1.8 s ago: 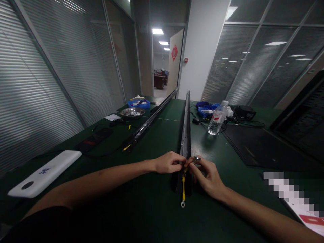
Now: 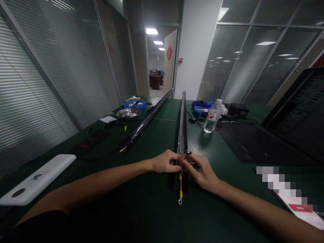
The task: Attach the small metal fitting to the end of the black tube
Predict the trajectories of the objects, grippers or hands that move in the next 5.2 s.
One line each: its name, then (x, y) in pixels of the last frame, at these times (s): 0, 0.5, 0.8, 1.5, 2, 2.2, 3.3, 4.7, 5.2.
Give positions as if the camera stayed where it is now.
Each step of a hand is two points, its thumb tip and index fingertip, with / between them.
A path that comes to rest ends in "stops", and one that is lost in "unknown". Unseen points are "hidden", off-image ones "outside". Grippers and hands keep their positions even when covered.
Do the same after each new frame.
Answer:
small metal wrench: (187, 156) (190, 158) (189, 159) (188, 163) (190, 164) (190, 163) stops
right hand: (183, 162)/(180, 164) (183, 163)/(183, 166) (183, 164)/(183, 167) (192, 160)/(185, 161) (197, 161)/(192, 160) (198, 159)/(191, 158) (193, 161)/(191, 157) stops

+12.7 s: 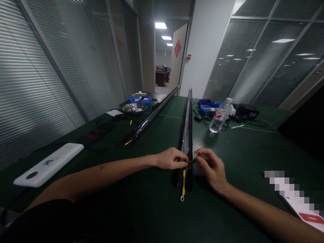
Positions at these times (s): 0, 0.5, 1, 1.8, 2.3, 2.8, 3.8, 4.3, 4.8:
right hand: (196, 157)/(195, 154) (195, 158)/(191, 153) (195, 158)/(192, 161) (191, 159)/(193, 161) (196, 150)/(194, 155) (196, 154)/(195, 162) (195, 157)/(190, 164) stops

